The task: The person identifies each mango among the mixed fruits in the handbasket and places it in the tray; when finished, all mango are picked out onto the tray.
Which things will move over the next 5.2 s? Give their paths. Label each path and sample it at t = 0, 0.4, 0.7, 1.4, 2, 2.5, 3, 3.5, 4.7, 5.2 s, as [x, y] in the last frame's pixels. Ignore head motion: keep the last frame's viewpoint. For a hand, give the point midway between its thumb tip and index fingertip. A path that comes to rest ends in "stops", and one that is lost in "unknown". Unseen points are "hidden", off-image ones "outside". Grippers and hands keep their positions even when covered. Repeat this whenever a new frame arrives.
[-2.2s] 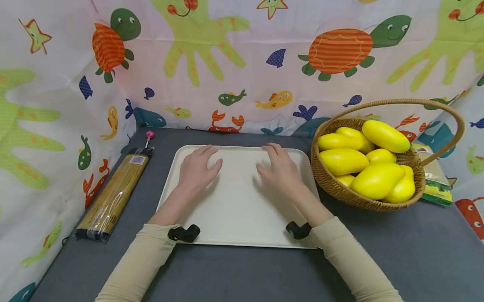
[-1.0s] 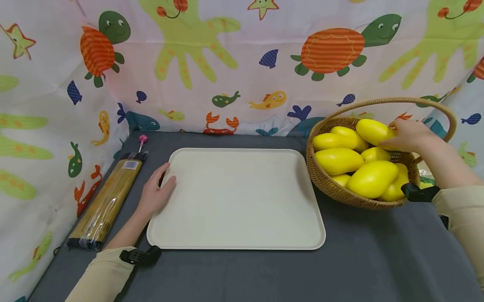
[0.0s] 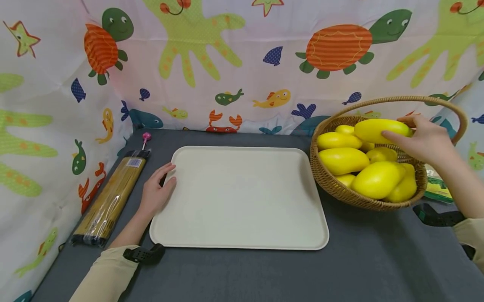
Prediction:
yellow mango: [382, 131] [378, 136] [371, 141] [301, 164] [251, 176] [223, 174] [205, 169] [197, 168] stops
right hand: [393, 125] [390, 128] [383, 134] [314, 146] [260, 158] [229, 157] [209, 153] [202, 154] [204, 152] [212, 149]

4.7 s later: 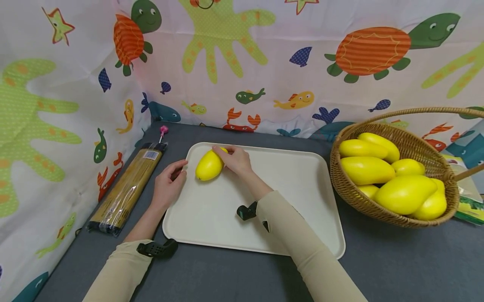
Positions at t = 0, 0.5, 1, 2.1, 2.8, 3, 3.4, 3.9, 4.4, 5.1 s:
yellow mango: [405, 194] [405, 194] [405, 194] [405, 194] [405, 194] [416, 197] [411, 195] [409, 188] [367, 178] [294, 174]
right hand: [221, 150] [229, 148] [243, 155] [361, 188] [399, 189] [395, 188] [392, 187] [394, 178] [354, 169] [290, 169]

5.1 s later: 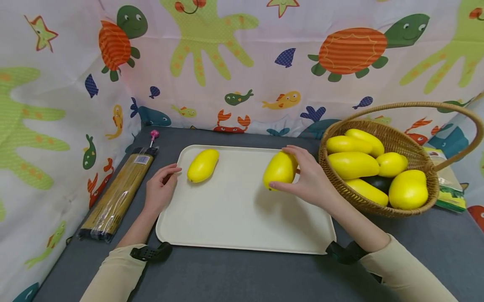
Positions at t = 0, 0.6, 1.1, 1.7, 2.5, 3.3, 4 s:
yellow mango: [280, 170] [251, 170] [240, 169] stops
right hand: [278, 167] [250, 165] [239, 165] [236, 164] [235, 165] [248, 161] [300, 162]

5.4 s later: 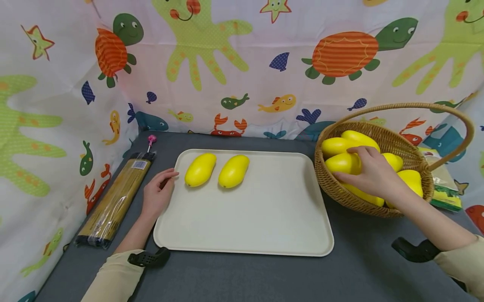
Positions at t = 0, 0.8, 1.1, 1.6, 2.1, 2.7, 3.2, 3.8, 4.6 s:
yellow mango: [347, 164] [351, 163] [350, 164] [352, 163] [355, 161] [329, 162] [294, 166] [273, 170] [266, 174]
right hand: [342, 163] [347, 160] [345, 160] [350, 158] [354, 155] [328, 158] [294, 161] [274, 167] [267, 170]

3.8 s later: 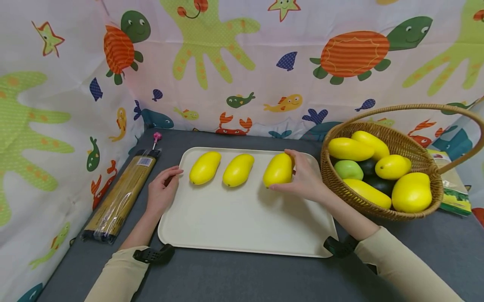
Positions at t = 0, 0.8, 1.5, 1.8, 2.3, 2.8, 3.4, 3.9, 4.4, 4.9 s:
right hand: [280, 167] [272, 170] [271, 170] [270, 170] [270, 170] [276, 165] [321, 165] [360, 148] [341, 147] [339, 148]

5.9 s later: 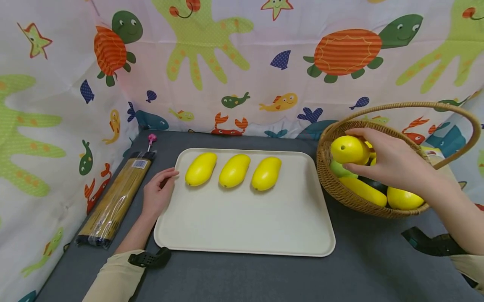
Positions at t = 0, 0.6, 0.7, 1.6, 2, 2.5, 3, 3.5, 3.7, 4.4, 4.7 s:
yellow mango: [350, 151] [302, 168] [297, 171] [292, 178] [295, 178] stops
right hand: [346, 151] [301, 170] [295, 173] [292, 180] [291, 186] [291, 185] [291, 185] [290, 185] [291, 185] [320, 179] [355, 162]

